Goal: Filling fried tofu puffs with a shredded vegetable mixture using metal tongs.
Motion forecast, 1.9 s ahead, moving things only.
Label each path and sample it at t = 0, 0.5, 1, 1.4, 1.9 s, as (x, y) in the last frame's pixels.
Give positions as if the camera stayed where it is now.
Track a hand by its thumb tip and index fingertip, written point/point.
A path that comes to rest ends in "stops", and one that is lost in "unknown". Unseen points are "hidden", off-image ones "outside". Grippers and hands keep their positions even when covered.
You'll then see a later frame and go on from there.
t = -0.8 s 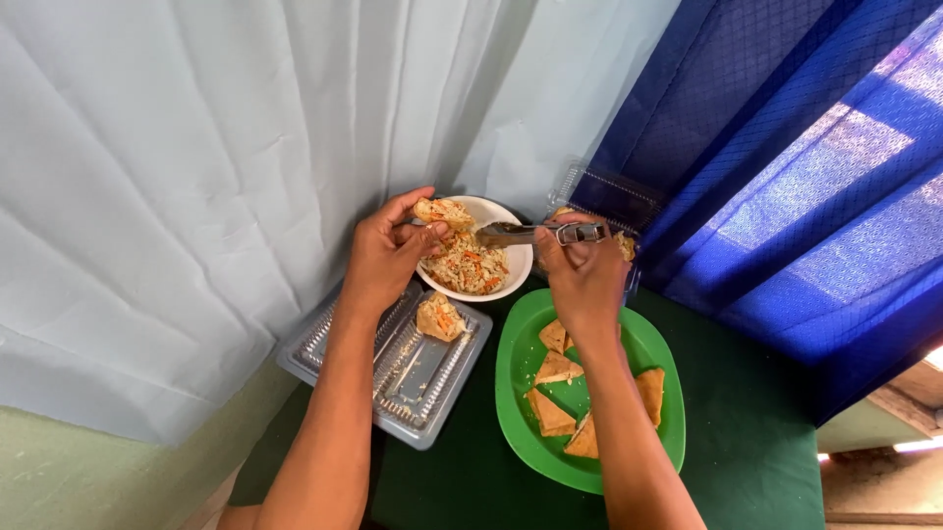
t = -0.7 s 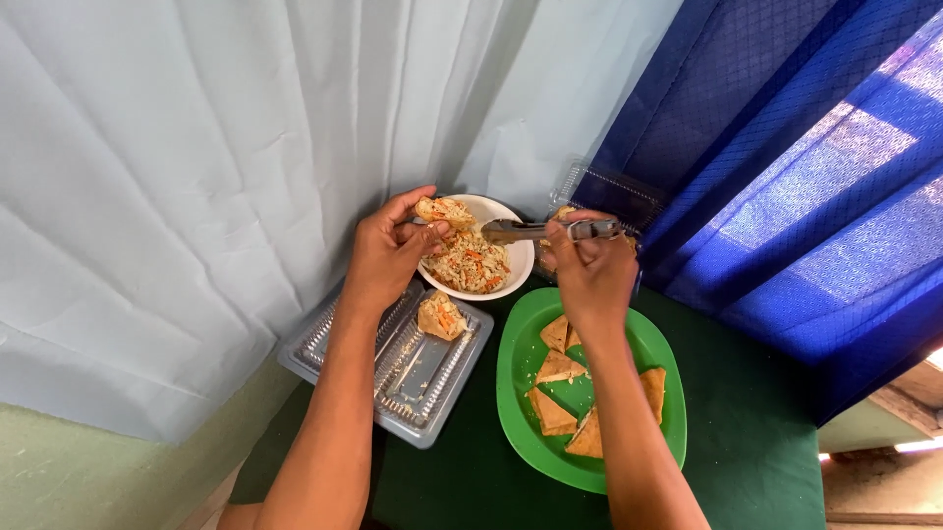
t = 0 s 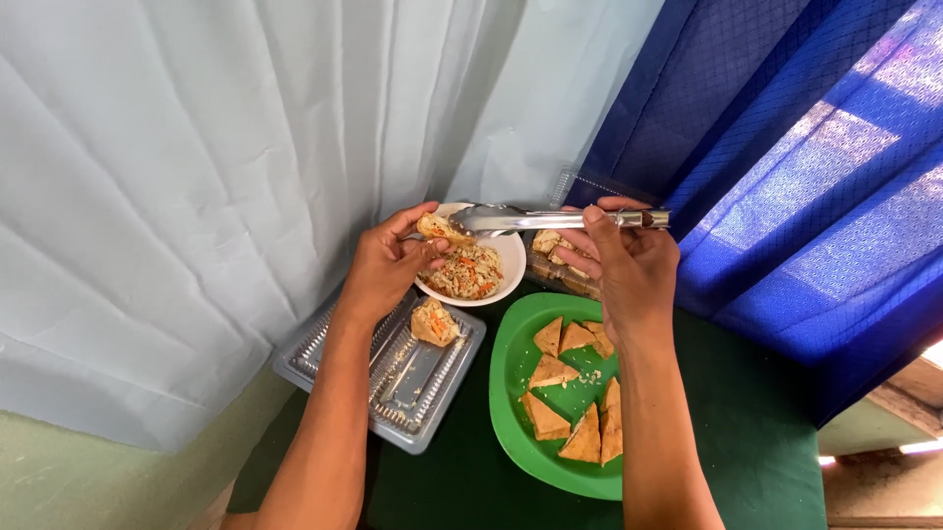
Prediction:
metal tongs: (557, 219) (530, 226) (585, 208) (527, 229) (527, 246)
stuffed fried tofu puff: (443, 230) (440, 233) (441, 221) (436, 232) (427, 254)
left hand: (443, 251)/(431, 213) (451, 249)/(443, 210) (443, 236)/(429, 198) (437, 249)/(424, 207) (424, 269)/(418, 229)
right hand: (594, 208)/(600, 203) (569, 214)/(564, 226) (625, 196)/(621, 215) (536, 218)/(561, 208) (526, 243)/(548, 235)

